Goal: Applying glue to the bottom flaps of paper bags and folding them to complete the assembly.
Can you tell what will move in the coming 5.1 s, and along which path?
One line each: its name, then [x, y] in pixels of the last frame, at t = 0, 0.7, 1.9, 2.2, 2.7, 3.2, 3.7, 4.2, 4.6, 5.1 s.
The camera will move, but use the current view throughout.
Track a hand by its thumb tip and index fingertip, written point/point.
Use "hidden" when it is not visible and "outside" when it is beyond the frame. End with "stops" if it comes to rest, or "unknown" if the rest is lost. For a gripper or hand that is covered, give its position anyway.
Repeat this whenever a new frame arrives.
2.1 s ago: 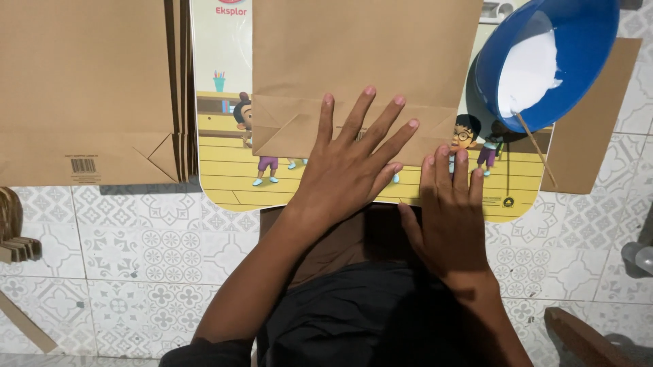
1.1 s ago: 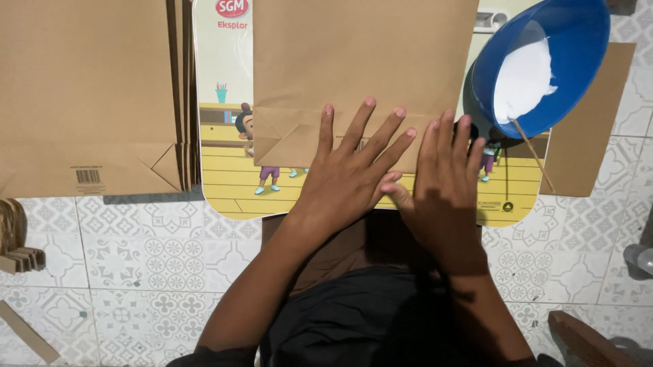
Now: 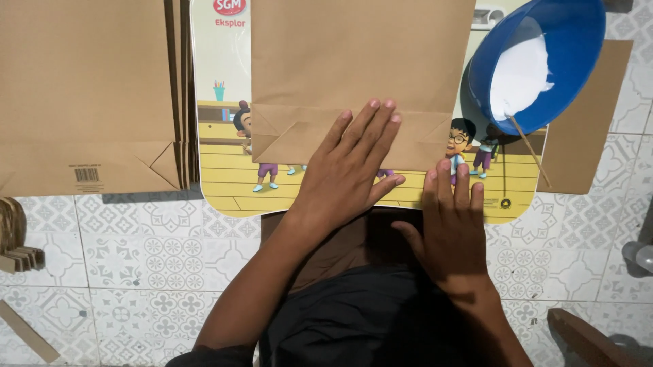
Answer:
brown paper bag: [359, 76] [365, 79] [345, 74] [349, 73] [349, 71] [349, 71] [349, 74] [345, 75] [349, 73] [353, 75]
left hand: [404, 176]/[394, 113] [343, 182]/[313, 121] [306, 207]/[261, 140] [302, 207]/[262, 148] [293, 209]/[251, 160] [289, 208]/[253, 160] [290, 189]/[258, 147] [310, 179]/[290, 129] [311, 169]/[290, 115] [331, 175]/[276, 119]
right hand: [393, 219]/[431, 171] [355, 208]/[396, 145] [271, 214]/[284, 143] [267, 216]/[279, 140] [263, 215]/[273, 144] [262, 204]/[278, 134] [293, 210]/[315, 141] [321, 202]/[349, 133] [340, 193]/[374, 130] [358, 197]/[397, 137]

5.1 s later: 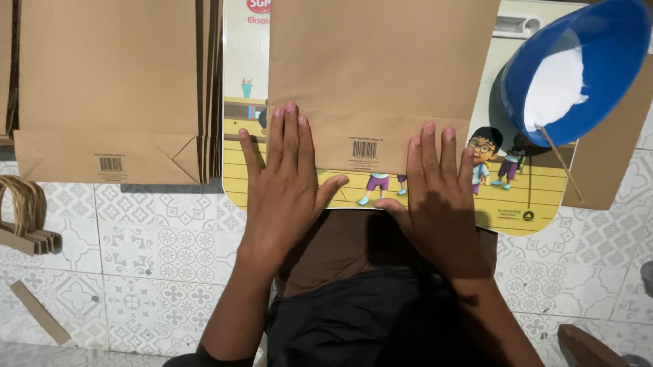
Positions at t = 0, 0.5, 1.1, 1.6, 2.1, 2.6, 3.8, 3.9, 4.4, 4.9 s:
brown paper bag: [377, 77] [376, 79] [367, 85] [365, 86] [366, 86] [367, 88] [370, 87] [370, 88] [365, 88] [364, 84]
left hand: [348, 175]/[298, 117] [404, 173]/[415, 124] [396, 176]/[426, 137] [397, 177]/[422, 134] [405, 180]/[423, 135] [401, 176]/[415, 130] [383, 183]/[374, 129] [365, 180]/[347, 125] [352, 187]/[327, 129] [329, 184]/[307, 132]
right hand: [374, 199]/[417, 141] [387, 206]/[424, 150] [405, 220]/[438, 170] [398, 224]/[428, 171] [397, 185]/[449, 131] [390, 220]/[425, 166] [379, 215]/[416, 161] [380, 215]/[419, 160] [332, 212]/[359, 150] [305, 211]/[321, 148]

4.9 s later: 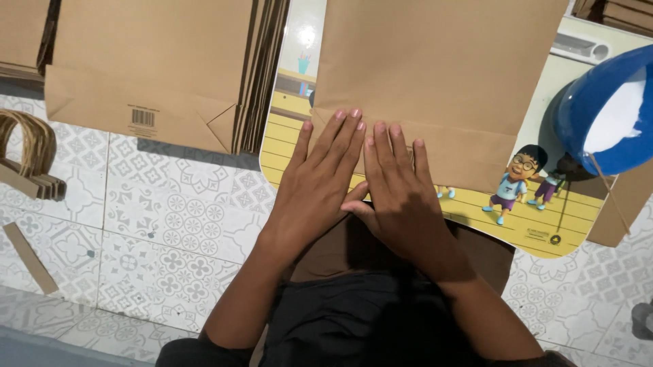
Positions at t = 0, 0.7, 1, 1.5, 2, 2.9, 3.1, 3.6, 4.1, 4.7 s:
left hand: [371, 179]/[360, 122] [351, 210]/[332, 141] [339, 209]/[322, 151] [319, 200]/[310, 163] [328, 189]/[320, 156] [394, 193]/[387, 136] [393, 188]/[380, 128] [426, 188]/[426, 128] [460, 196]/[476, 144] [448, 195]/[449, 129]
right hand: [340, 203]/[371, 141] [323, 213]/[352, 142] [314, 219]/[336, 145] [315, 206]/[344, 137] [348, 217]/[390, 153] [375, 211]/[425, 151] [386, 210]/[442, 154] [404, 213]/[456, 159] [419, 225]/[469, 174] [426, 224]/[482, 175]

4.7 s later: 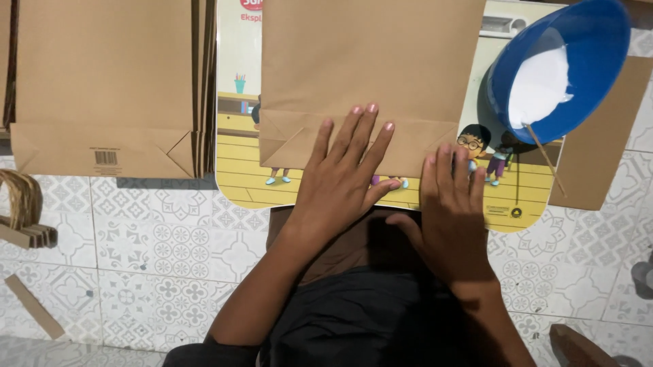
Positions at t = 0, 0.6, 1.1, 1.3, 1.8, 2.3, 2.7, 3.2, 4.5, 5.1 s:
brown paper bag: [367, 80] [362, 75] [365, 73] [357, 73] [355, 79] [336, 85] [157, 77] [115, 91] [138, 85] [149, 84]
left hand: [401, 183]/[387, 120] [330, 171]/[284, 115] [300, 137]/[252, 95] [275, 118]/[231, 81] [267, 121]/[235, 83] [236, 145]/[206, 103] [49, 135]/[10, 116] [18, 114]/outside [57, 106]/[19, 86] [141, 192]/[136, 182]
right hand: [386, 214]/[430, 159] [379, 192]/[435, 137] [404, 168]/[452, 130] [419, 163]/[462, 126] [431, 160]/[455, 126] [404, 180]/[420, 136] [234, 144]/[253, 90] [175, 143]/[165, 108] [197, 146]/[205, 108] [252, 253]/[245, 233]

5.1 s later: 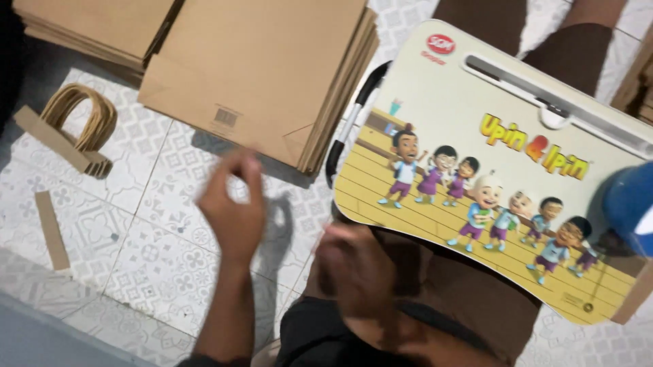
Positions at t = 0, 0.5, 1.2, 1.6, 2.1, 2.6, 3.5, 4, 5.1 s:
brown paper bag: [638, 291] [638, 291] [628, 219] [629, 225] outside outside outside outside [524, 126]
left hand: [254, 165]/[254, 155] outside [615, 258]/[595, 216] [602, 259]/[595, 226] outside outside outside outside [439, 168]/[448, 155]
right hand: [328, 254]/[327, 233] outside [619, 252]/outside [634, 262]/outside outside outside outside unknown

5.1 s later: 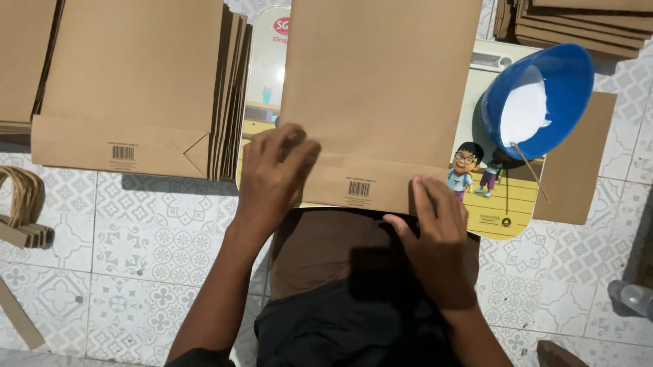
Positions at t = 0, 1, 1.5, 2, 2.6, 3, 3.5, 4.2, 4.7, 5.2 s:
brown paper bag: [375, 97] [375, 114] [373, 117] [376, 118] [370, 124] stops
wooden glue stick: [531, 171] [531, 171] [531, 171] [531, 171] [531, 171] [528, 168] [574, 141] [584, 133] [582, 131] [573, 134]
left hand: [316, 157]/[316, 143] [312, 180]/[316, 151] [313, 134]/[314, 127] [389, 171]/[412, 137] [398, 171]/[410, 142] stops
right hand: [384, 214]/[414, 175] [385, 250]/[385, 231] [398, 209]/[400, 173] [408, 214]/[411, 165] [564, 220]/[608, 187] [529, 189]/[539, 173] [604, 148]/[612, 146] [588, 125]/[614, 128] [589, 123]/[606, 124] [568, 125]/[595, 126]

